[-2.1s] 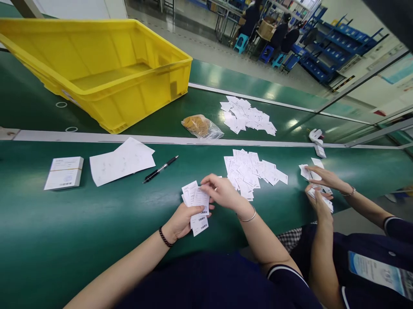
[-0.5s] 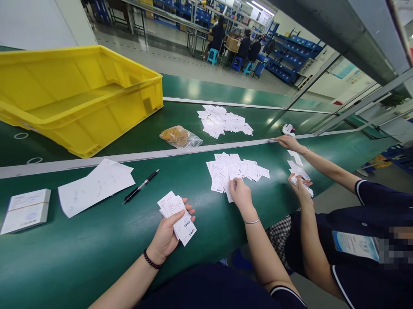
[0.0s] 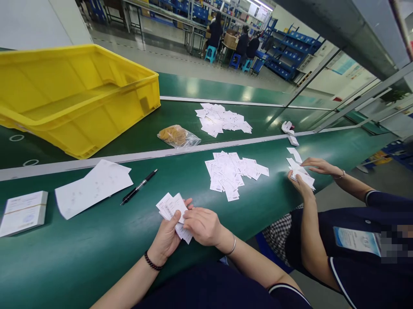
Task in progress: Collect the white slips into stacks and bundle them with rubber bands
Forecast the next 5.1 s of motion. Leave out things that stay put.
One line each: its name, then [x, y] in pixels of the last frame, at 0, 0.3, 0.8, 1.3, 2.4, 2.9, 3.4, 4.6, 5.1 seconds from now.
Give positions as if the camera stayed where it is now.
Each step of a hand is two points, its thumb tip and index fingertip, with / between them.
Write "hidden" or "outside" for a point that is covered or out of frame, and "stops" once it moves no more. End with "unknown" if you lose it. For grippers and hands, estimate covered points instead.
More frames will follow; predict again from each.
stack of white slips: [176, 215] [175, 217] [175, 216] [178, 218] [179, 222] [180, 219] [181, 224] stops
left hand: [183, 207]/[183, 202] [184, 207]/[182, 201] [188, 211]/[182, 201] [183, 210]/[184, 201] [188, 212]/[189, 203] [187, 210]/[186, 203] [191, 215]/[190, 206] [189, 212]/[189, 204] [192, 217]/[192, 212]
right hand: [185, 228]/[183, 227] [219, 176]/[226, 167] [224, 176]/[219, 177] [207, 188]/[205, 188] [227, 184]/[232, 181] [223, 195]/[221, 198] [220, 177]/[225, 171] [223, 192]/[231, 182] [221, 192]/[219, 175]

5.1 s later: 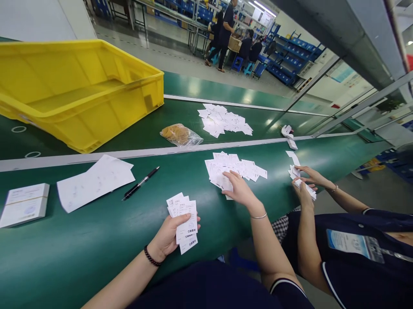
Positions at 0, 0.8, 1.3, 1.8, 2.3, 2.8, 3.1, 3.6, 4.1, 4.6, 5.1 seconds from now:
stack of white slips: [183, 221] [181, 212] [174, 221] [178, 222] [178, 221] [179, 222] [177, 222] [178, 222] [181, 219] [182, 223] [179, 208]
left hand: [193, 214]/[194, 210] [194, 216]/[189, 196] [189, 234]/[169, 196] [187, 232]/[172, 195] [186, 234]/[171, 194] [186, 234]/[172, 193] [184, 231]/[170, 194] [187, 233]/[170, 196] [183, 230]/[173, 192] [183, 236]/[177, 194] [182, 225]/[172, 183]
right hand: [221, 192]/[220, 175] [177, 230]/[186, 191] [173, 240]/[171, 213] [178, 238]/[173, 218] [175, 236]/[169, 219] [175, 242]/[170, 222] [174, 237]/[167, 223] [172, 239]/[167, 222] [175, 234]/[174, 218] [177, 232]/[175, 221] [173, 222]/[169, 201]

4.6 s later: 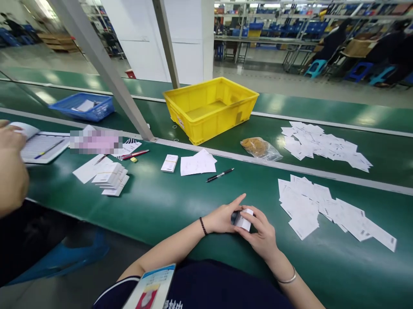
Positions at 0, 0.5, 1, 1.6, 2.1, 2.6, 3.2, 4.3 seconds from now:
stack of white slips: [244, 220] [245, 205] [238, 210] [238, 204] [240, 203] [238, 202] [239, 202] [225, 185]
left hand: [240, 232]/[245, 194] [244, 221]/[244, 182] [245, 220]/[243, 212] [245, 210]/[246, 209] [245, 207]/[248, 206] [243, 206]/[245, 201] [244, 207]/[245, 202] [231, 187]/[232, 184]
right hand: [239, 225]/[241, 214] [238, 214]/[240, 195] [231, 233]/[238, 194] [228, 219]/[240, 189] [255, 192]/[256, 201] [253, 196]/[252, 199] [252, 194]/[254, 200] [245, 205]/[245, 206]

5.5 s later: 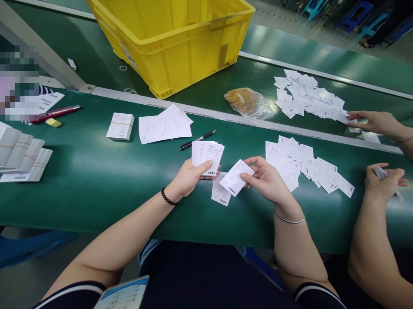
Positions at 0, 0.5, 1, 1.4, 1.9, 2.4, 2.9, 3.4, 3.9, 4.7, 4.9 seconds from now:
stack of white slips: [207, 158] [192, 142] [192, 144] [198, 147] [219, 174] [210, 163] [208, 160] [218, 172] [218, 173] [201, 154] [207, 159]
white printed slip: [221, 191] [222, 189] [225, 196] [223, 195] [236, 204] stops
white printed slip: [237, 177] [212, 147] [212, 148] [216, 151] hidden hidden hidden hidden hidden hidden hidden
white printed slip: hidden hidden hidden hidden [233, 182] [231, 183] [221, 193] [222, 198] hidden hidden hidden
left hand: [214, 161]/[217, 156] [204, 151]/[199, 133] [205, 151]/[200, 135] [208, 155]/[206, 140] [226, 185]/[228, 174] [220, 169]/[220, 160] [216, 163]/[218, 160] [225, 180]/[226, 172] [225, 182]/[225, 169] [211, 156]/[210, 146] [215, 162]/[217, 157]
right hand: [237, 175]/[241, 166] [220, 199]/[226, 174] [226, 193]/[226, 182] [225, 190]/[221, 177] [235, 168]/[239, 173] [234, 169]/[234, 169] [223, 173]/[223, 175] [235, 167]/[235, 172] [234, 169]/[235, 170] [230, 181]/[221, 179] [229, 179]/[224, 176]

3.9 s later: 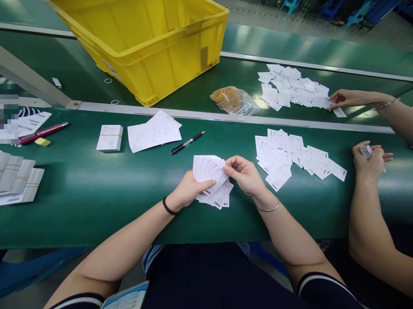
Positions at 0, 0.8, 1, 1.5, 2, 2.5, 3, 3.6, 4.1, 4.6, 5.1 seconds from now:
stack of white slips: [209, 173] [190, 157] [197, 161] [209, 173] [190, 155] [208, 172] [208, 172] [203, 168] [191, 157] [208, 172] [210, 174]
white printed slip: hidden hidden hidden hidden [216, 191] [213, 204] [213, 204] [213, 204] [213, 204] hidden hidden
white printed slip: hidden hidden hidden hidden hidden hidden hidden [216, 175] [216, 188] [219, 195] hidden
left hand: [216, 181]/[216, 168] [199, 157]/[199, 148] [204, 163]/[207, 157] [217, 179]/[218, 170] [196, 155]/[198, 149] [215, 176]/[219, 172] [216, 179]/[217, 169] [214, 178]/[212, 162] [201, 159]/[203, 156] [215, 176]/[217, 172] [217, 181]/[218, 173]
right hand: [222, 167]/[226, 168] [223, 179]/[215, 178] [222, 177]/[217, 175] [224, 166]/[225, 168] [222, 177]/[218, 177] [224, 166]/[226, 170] [223, 168]/[225, 159] [222, 174]/[226, 159] [221, 182]/[223, 176] [224, 164]/[226, 170] [225, 165]/[228, 171]

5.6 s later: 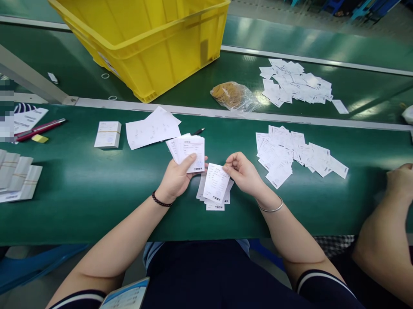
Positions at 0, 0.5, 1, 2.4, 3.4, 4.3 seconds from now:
stack of white slips: [188, 153] [207, 169] [209, 171] [210, 173] [188, 154] [210, 173]
white printed slip: [216, 184] [217, 204] [217, 204] hidden hidden hidden
left hand: [198, 155]/[200, 147] [215, 174]/[218, 169] [217, 179]/[218, 170] [218, 178]/[219, 171] [200, 156]/[199, 147] [216, 175]/[220, 176]
right hand: [222, 167]/[227, 164] [226, 161]/[227, 167] [225, 164]/[226, 168] [224, 163]/[226, 167] [223, 175]/[217, 174] [226, 164]/[229, 169]

